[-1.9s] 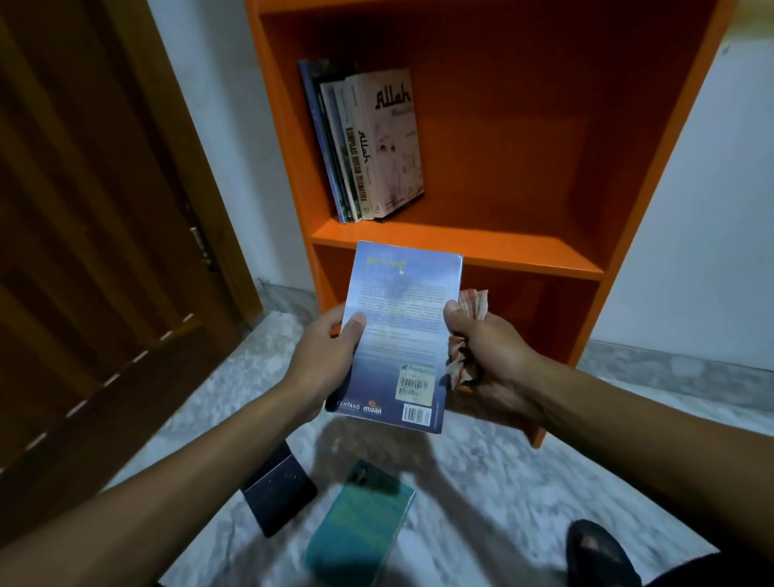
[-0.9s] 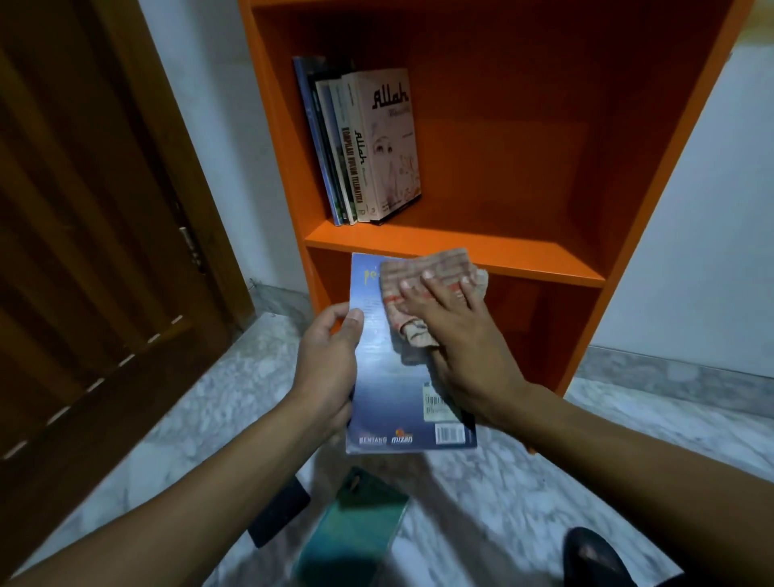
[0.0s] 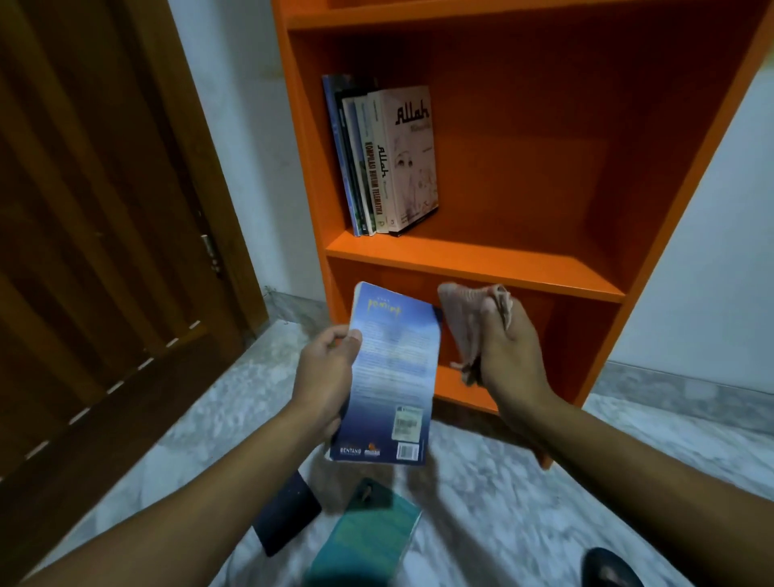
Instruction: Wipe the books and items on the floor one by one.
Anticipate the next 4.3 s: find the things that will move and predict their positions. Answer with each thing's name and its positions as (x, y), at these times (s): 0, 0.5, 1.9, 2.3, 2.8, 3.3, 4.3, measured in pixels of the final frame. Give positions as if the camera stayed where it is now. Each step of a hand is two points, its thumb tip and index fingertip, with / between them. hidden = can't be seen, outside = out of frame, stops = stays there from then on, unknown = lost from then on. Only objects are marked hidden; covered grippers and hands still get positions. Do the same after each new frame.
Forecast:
blue Sang Pemimpi paperback: (389, 374) (392, 350) (401, 356) (377, 353) (413, 375) (338, 342) (367, 337)
checkered wiping cloth: (472, 324) (400, 344) (428, 352) (416, 336) (445, 300) (390, 406) (361, 348)
left hand: (358, 330)/(368, 336) (361, 320)/(366, 312) (408, 308)/(352, 281) (354, 314)/(351, 298) (377, 316)/(370, 277) (284, 303)/(277, 280) (321, 306)/(333, 304)
right hand: (483, 296)/(469, 303) (395, 366)/(377, 341) (396, 366)/(410, 351) (418, 336)/(402, 329) (454, 312)/(433, 282) (416, 430)/(390, 412) (373, 358)/(350, 348)

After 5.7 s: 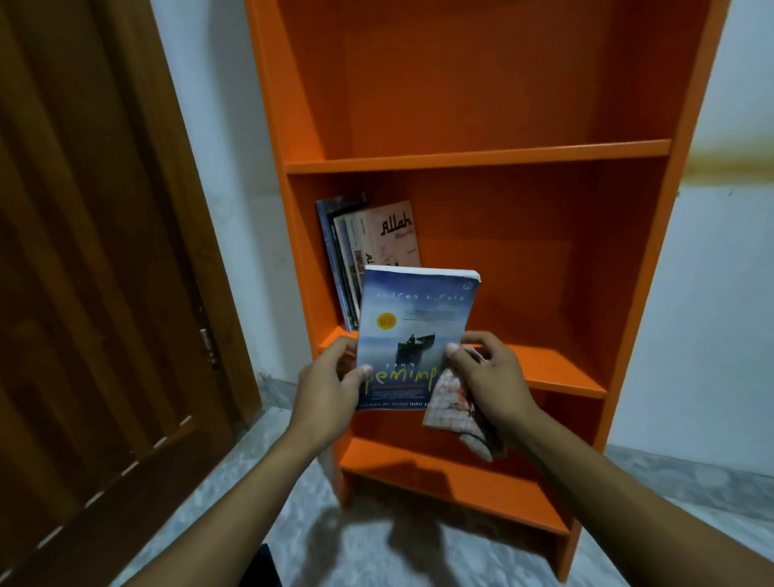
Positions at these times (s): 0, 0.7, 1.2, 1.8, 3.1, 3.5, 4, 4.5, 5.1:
blue Sang Pemimpi paperback: (411, 339) (410, 251) (403, 279) stops
teal Arbitrase Online book: outside outside outside outside outside (381, 495) (411, 460) (392, 474) (379, 456)
checkered wiping cloth: (457, 405) (481, 329) (479, 357) (438, 491) (454, 553) (468, 506) (474, 444) (478, 435) (413, 440)
left hand: (368, 363)/(372, 356) (385, 293)/(382, 278) (390, 297)/(375, 289) (353, 479)/(348, 471) outside (344, 460)/(350, 464) (370, 426)/(379, 406) (351, 408)/(360, 407) (337, 402)/(347, 401)
right hand: (450, 346)/(451, 343) (479, 274)/(487, 264) (466, 308)/(471, 299) (442, 465)/(438, 472) (458, 516)/(457, 527) (475, 469)/(468, 487) (449, 421)/(435, 418) (478, 407)/(462, 419) (436, 481)/(406, 446)

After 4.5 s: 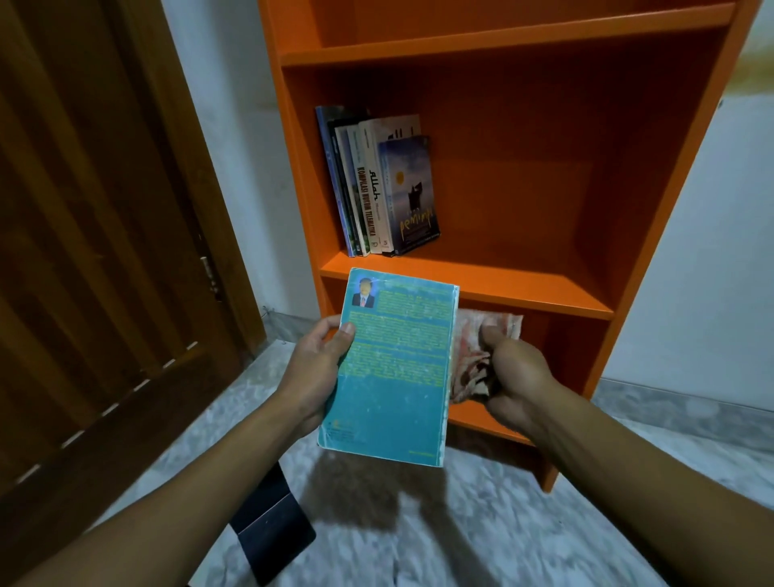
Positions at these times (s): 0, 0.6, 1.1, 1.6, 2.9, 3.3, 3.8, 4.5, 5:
teal Arbitrase Online book: (392, 367) (379, 349) (355, 367) (405, 374) (354, 356) (368, 372) (408, 391) (354, 403) (358, 373)
checkered wiping cloth: (480, 353) (414, 355) (428, 407) (403, 342) (407, 400) (433, 367) (456, 321) (428, 371) (353, 387)
left hand: (353, 324)/(361, 325) (338, 319)/(349, 319) (323, 326)/(331, 336) (380, 340)/(385, 338) (377, 350)/(306, 303) (335, 334)/(311, 295) (382, 337)/(372, 288) (326, 340)/(323, 310) (315, 331)/(329, 318)
right hand: (482, 326)/(465, 338) (436, 392)/(408, 361) (438, 377)/(426, 380) (403, 380)/(383, 324) (401, 420)/(393, 379) (440, 339)/(427, 340) (454, 349)/(436, 303) (431, 348)/(420, 355) (370, 429)/(326, 370)

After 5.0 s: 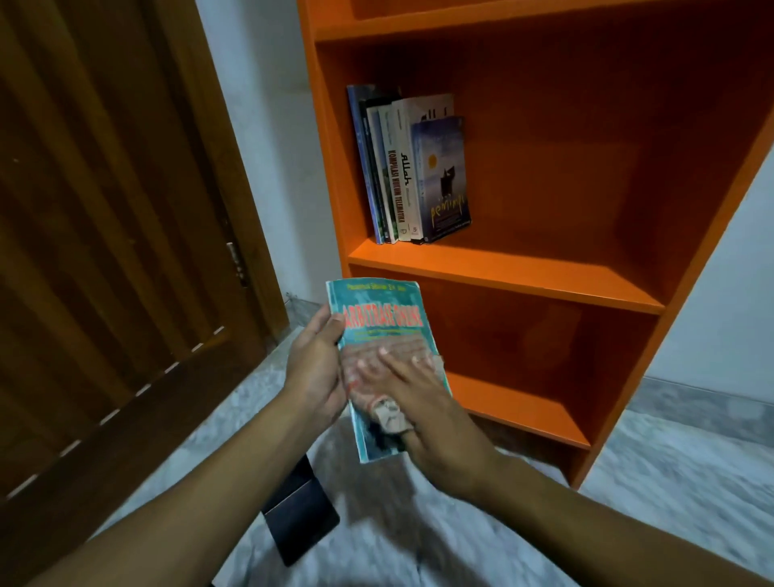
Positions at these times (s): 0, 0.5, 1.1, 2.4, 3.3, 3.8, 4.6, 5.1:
teal Arbitrase Online book: (387, 363) (366, 366) (426, 309) (450, 181) stops
black L-shaped metal bookend: (299, 508) (299, 508) (299, 508) hidden (282, 495) (320, 449) (494, 372) (410, 338)
checkered wiping cloth: (387, 378) (462, 481) (496, 368) (541, 272) (398, 424) (410, 409) (424, 327) (382, 391)
left hand: (346, 320)/(360, 306) (319, 314)/(331, 302) (377, 315)/(388, 299) (427, 206)/(416, 202) (245, 492)/(246, 485) (280, 415)/(284, 426) (392, 322)/(410, 327) (346, 312)/(363, 315)
right hand: (404, 422)/(360, 360) (417, 418)/(425, 415) (484, 307)/(482, 309) (533, 214)/(541, 209) (404, 395)/(398, 414) (414, 386)/(402, 399) (431, 376)/(409, 309) (375, 374)/(361, 369)

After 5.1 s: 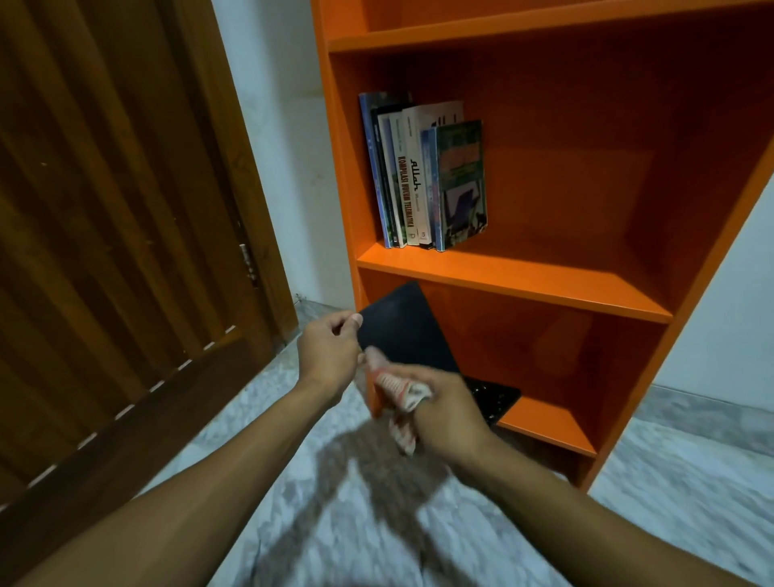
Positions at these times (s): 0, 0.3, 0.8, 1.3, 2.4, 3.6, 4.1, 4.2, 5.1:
black L-shaped metal bookend: (417, 343) (432, 373) (415, 382) (383, 394) (383, 388) (402, 345) (421, 399) (490, 418) (388, 415)
checkered wiping cloth: (389, 393) (477, 331) (378, 401) (459, 354) (435, 516) (453, 414) (450, 343) (430, 357) (439, 367)
left hand: (356, 314)/(372, 318) (366, 309)/(386, 310) (361, 312)/(370, 308) (339, 315)/(349, 311) (335, 314)/(347, 310) (356, 331)/(357, 308) (398, 342)/(423, 343) (389, 338)/(413, 339) (349, 340)/(369, 343)
right hand: (382, 376)/(368, 371) (471, 348)/(471, 291) (375, 435)/(372, 365) (455, 360)/(440, 355) (444, 473)/(431, 490) (459, 420)/(455, 410) (439, 379)/(428, 313) (426, 403)/(406, 334) (460, 386)/(425, 343)

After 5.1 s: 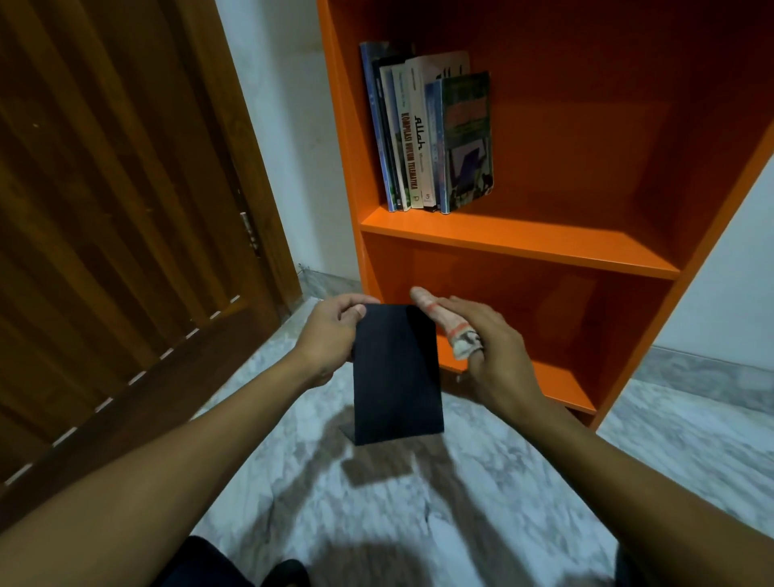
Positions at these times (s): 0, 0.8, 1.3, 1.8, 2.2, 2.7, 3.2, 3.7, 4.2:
black L-shaped metal bookend: (397, 373) (381, 349) (403, 357) (436, 348) (506, 369) (414, 336) (410, 334) (398, 327) (406, 366)
checkered wiping cloth: (447, 324) (467, 387) (473, 386) (502, 346) (463, 320) (437, 380) (433, 334) (430, 408) (490, 475)
left hand: (357, 300)/(378, 304) (305, 320)/(313, 301) (325, 323)/(331, 303) (397, 328)/(407, 308) (432, 324)/(442, 305) (374, 316)/(387, 298) (377, 313)/(390, 296) (346, 316)/(354, 298) (367, 330)/(385, 318)
right hand: (468, 343)/(433, 301) (473, 373)/(460, 359) (453, 359)/(449, 374) (503, 327)/(488, 326) (452, 368)/(443, 291) (435, 396)/(422, 400) (419, 351)/(404, 326) (431, 428)/(421, 425) (494, 478)/(492, 474)

